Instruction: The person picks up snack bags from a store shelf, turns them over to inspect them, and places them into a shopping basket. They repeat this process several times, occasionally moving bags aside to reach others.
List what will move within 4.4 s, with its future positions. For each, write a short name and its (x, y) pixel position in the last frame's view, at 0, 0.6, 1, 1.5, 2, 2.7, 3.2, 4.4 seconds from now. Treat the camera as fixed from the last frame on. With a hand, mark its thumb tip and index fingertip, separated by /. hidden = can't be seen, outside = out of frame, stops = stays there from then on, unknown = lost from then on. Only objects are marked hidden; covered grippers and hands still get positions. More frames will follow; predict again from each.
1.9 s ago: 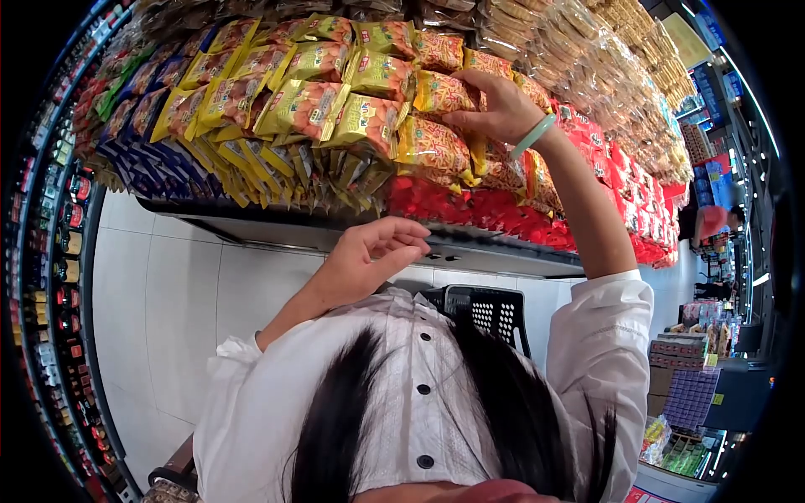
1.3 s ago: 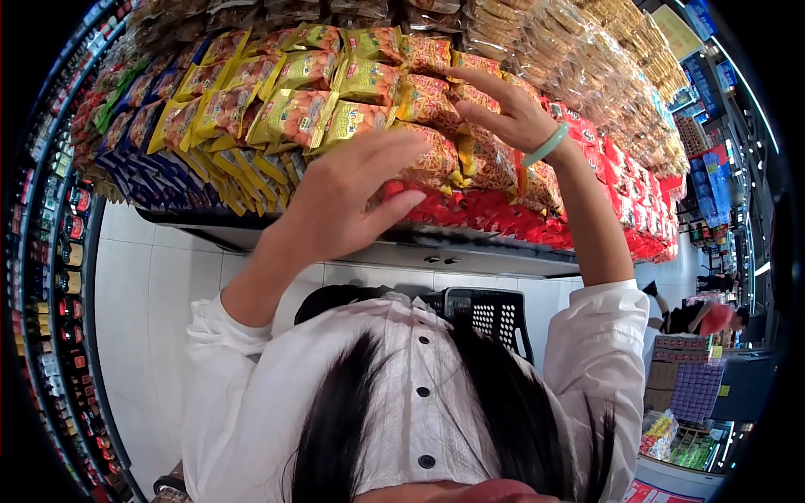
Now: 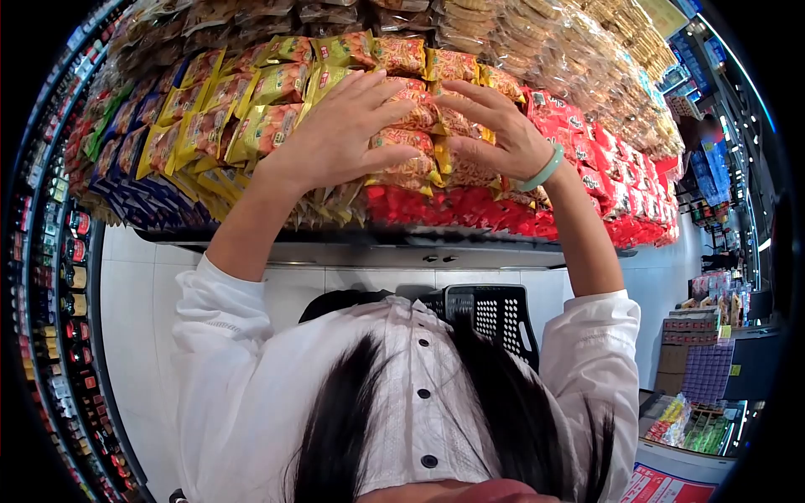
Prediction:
left hand: (409, 150)/(412, 95) (403, 115)/(423, 96) (401, 113)/(421, 96) (401, 114)/(420, 95) (397, 114)/(420, 97) (466, 290)/(473, 287) (448, 346)/(449, 344) (424, 349)/(422, 353)
right hand: (455, 144)/(440, 96) (480, 176)/(466, 134) (482, 176)/(465, 137) (485, 179)/(465, 137) (482, 180)/(468, 137) (602, 309)/(598, 302) (479, 360)/(478, 363) (474, 342)/(473, 340)

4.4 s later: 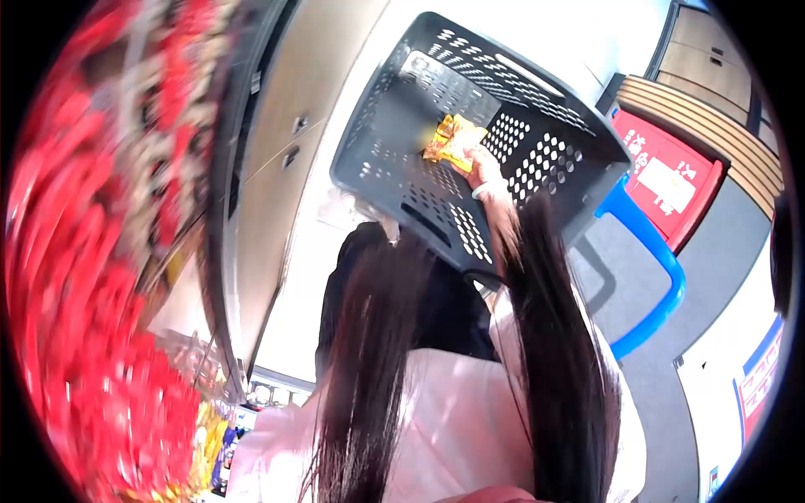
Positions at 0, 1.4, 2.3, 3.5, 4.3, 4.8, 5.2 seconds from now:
yellow-orange snack bag: (458, 141) outside outside (100, 465) stops
left hand: (391, 298)/(398, 294) outside/(249, 496) outside/(218, 498) outside outside outside outside
right hand: (467, 148)/(465, 141) outside outside unknown

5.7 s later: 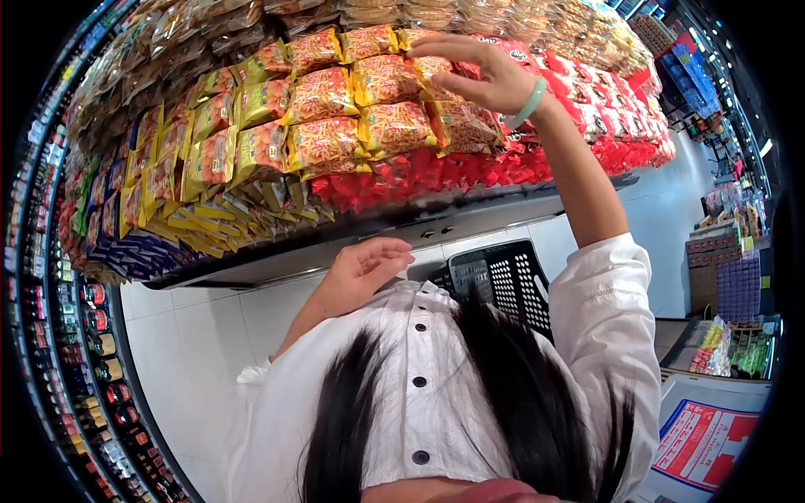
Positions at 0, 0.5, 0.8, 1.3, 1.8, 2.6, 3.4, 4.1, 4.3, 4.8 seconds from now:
yellow-orange snack bag: hidden (460, 310) (460, 310) (460, 310) (454, 309) (494, 283) (448, 264) (448, 259) (476, 258) (486, 75)
left hand: (402, 264)/(409, 250) (440, 279)/(442, 278) (470, 298)/(468, 300) (431, 335)/(427, 339) (429, 338)/(427, 342) (491, 281)/(484, 269) (443, 243)/(445, 251) (437, 226)/(450, 240) (445, 234)/(458, 241) (429, 254)/(441, 256)
right hand: (438, 76)/(416, 53) (599, 252)/(593, 246) (530, 304)/(527, 302) (468, 314)/(468, 309) (450, 313)/(450, 314) (499, 288)/(495, 282) (448, 288)/(460, 240) (456, 282)/(462, 234) (486, 280)/(487, 237) (495, 93)/(496, 53)

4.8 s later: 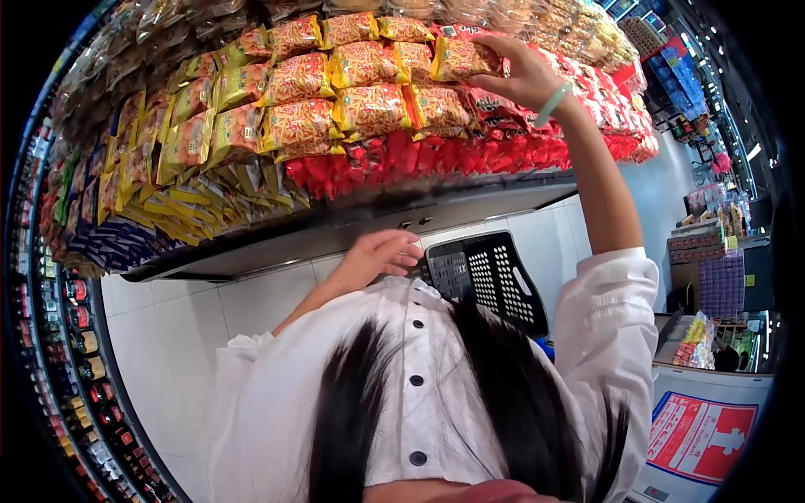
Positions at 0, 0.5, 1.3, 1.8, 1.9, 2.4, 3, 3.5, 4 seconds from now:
yellow-orange snack bag: (464, 59) (433, 61) (433, 66) (432, 65) (437, 67) (441, 64) (438, 63) stops
left hand: (403, 238)/(416, 241) (384, 237)/(396, 235) (397, 239)/(407, 238) (420, 151)/(427, 121) (438, 90)/(437, 56) (438, 81)/(443, 44) (431, 78)/(436, 47) (428, 77)/(426, 53) (417, 71)/(438, 49)
right hand: (472, 77)/(475, 39) (445, 75)/(435, 40) (471, 69)/(466, 49) (465, 70)/(459, 51) (467, 69)/(460, 50) (478, 74)/(468, 53) (476, 82)/(471, 63) (476, 79)/(468, 59) (483, 77)/(471, 58)

